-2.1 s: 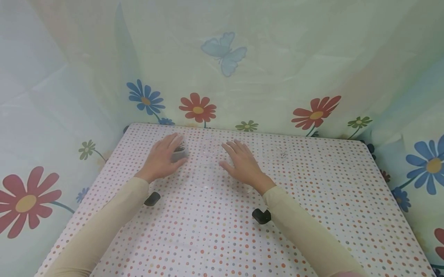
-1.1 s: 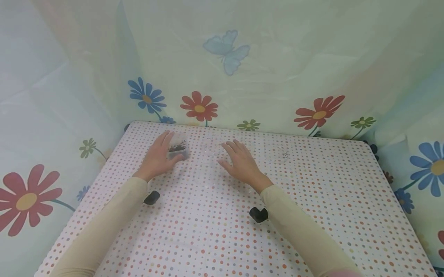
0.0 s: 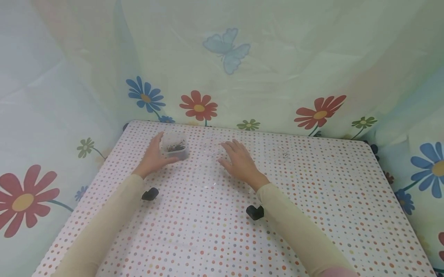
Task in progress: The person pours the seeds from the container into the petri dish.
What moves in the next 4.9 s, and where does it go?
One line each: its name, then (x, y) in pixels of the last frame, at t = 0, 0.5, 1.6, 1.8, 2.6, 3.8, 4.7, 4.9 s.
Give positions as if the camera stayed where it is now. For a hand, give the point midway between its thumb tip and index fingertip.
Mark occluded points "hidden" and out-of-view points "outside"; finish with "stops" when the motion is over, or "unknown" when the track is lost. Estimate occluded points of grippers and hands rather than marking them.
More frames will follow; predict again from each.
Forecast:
small clear plastic seed container: (175, 145) (175, 145) (175, 145) (175, 145) (178, 141) (186, 136) (192, 132) (192, 132)
left hand: (180, 145) (180, 145) (182, 145) (182, 144) (186, 141) (195, 135) (199, 131) (199, 131)

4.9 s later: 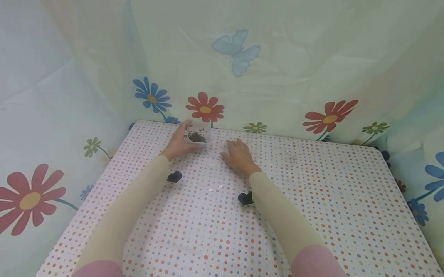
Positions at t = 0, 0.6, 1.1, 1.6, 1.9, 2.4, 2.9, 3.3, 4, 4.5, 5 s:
small clear plastic seed container: (198, 134) (200, 133) (202, 132) (203, 133) (204, 133) (206, 134) (208, 134) (209, 134) (210, 135) stops
left hand: (205, 133) (207, 132) (209, 132) (211, 132) (212, 132) (214, 132) (216, 132) (218, 132) stops

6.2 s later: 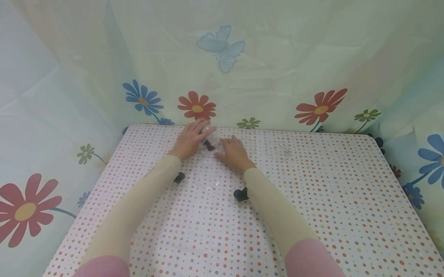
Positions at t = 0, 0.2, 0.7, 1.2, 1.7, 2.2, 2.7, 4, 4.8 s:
small clear plastic seed container: (207, 136) (207, 136) (206, 135) (205, 133) (207, 132) (211, 131) (214, 131) (222, 133) (225, 134)
left hand: (217, 133) (216, 132) (216, 132) (213, 129) (213, 128) (218, 128) (221, 128) (228, 129) (232, 130)
right hand: (227, 146) (227, 146) (228, 146) (228, 145) (232, 144) (239, 144) (244, 143) (253, 145) (257, 147)

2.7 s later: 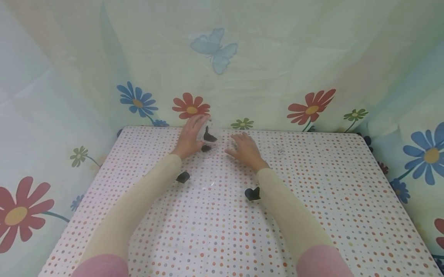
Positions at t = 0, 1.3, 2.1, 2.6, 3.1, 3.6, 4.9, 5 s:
small clear plastic seed container: (209, 132) (217, 133) (220, 134) (221, 134) (222, 134) (223, 134) (231, 137) (231, 137)
left hand: (216, 128) (223, 129) (226, 130) (228, 130) (229, 130) (231, 130) (238, 133) (239, 133)
right hand: (238, 143) (248, 145) (251, 147) stops

